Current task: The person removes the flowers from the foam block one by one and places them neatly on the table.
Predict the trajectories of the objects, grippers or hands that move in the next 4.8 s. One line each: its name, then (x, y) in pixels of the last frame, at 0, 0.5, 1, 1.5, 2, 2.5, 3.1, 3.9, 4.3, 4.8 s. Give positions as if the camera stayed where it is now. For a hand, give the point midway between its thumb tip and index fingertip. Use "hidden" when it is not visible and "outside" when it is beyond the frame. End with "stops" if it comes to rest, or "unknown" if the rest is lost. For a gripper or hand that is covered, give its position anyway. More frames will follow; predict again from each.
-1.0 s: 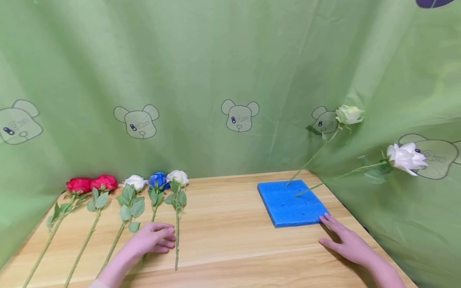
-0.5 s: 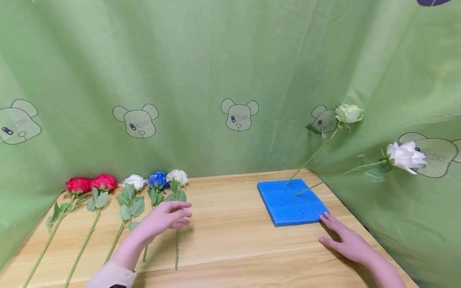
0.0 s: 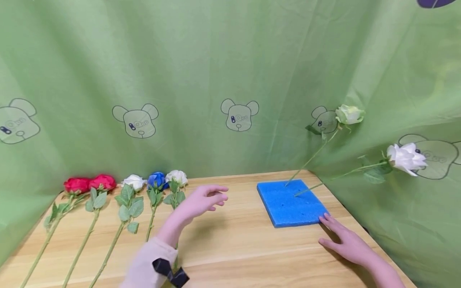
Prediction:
white rose: (367, 167) (367, 167) (367, 167) (367, 167) (367, 167) (367, 167) (365, 170) (347, 159) (330, 143) (308, 142)
left hand: (239, 192) (273, 187) (299, 186) (311, 183) (313, 187) (315, 191) (313, 192) (312, 189) (310, 186) (305, 192)

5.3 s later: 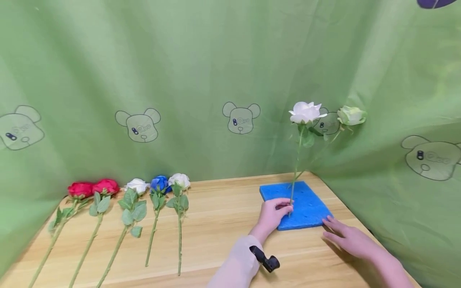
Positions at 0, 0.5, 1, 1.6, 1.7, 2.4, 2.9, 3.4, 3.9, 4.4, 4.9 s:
white rose: (298, 154) (280, 162) (252, 173) (231, 190) (227, 195) (214, 208) (212, 213) (212, 216) (211, 213) stops
left hand: (303, 202) (294, 214) (274, 224) (252, 236) (248, 238) (237, 247) (237, 248) (237, 250) (227, 247) (224, 239) (247, 203)

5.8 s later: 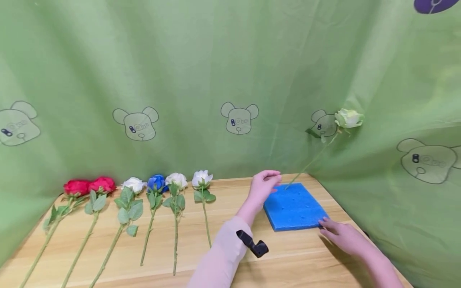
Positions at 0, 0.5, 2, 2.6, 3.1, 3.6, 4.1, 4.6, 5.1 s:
pale green rose: (328, 145) (328, 145) (326, 146) (322, 146) (313, 144) (298, 143) (278, 146) (277, 155) (266, 166)
left hand: (291, 174) (298, 176) (301, 184) (301, 183) (301, 181) (296, 186) (293, 195) (292, 207) (279, 219)

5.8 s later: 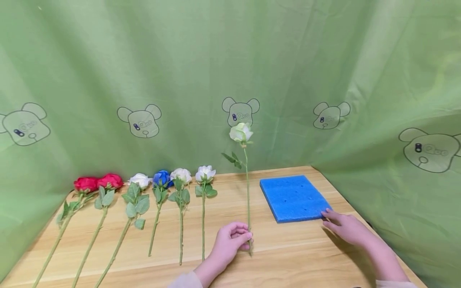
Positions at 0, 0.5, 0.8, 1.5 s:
pale green rose: (248, 181) (241, 197) (241, 201) hidden
left hand: (262, 230) (259, 241) (258, 242) unknown

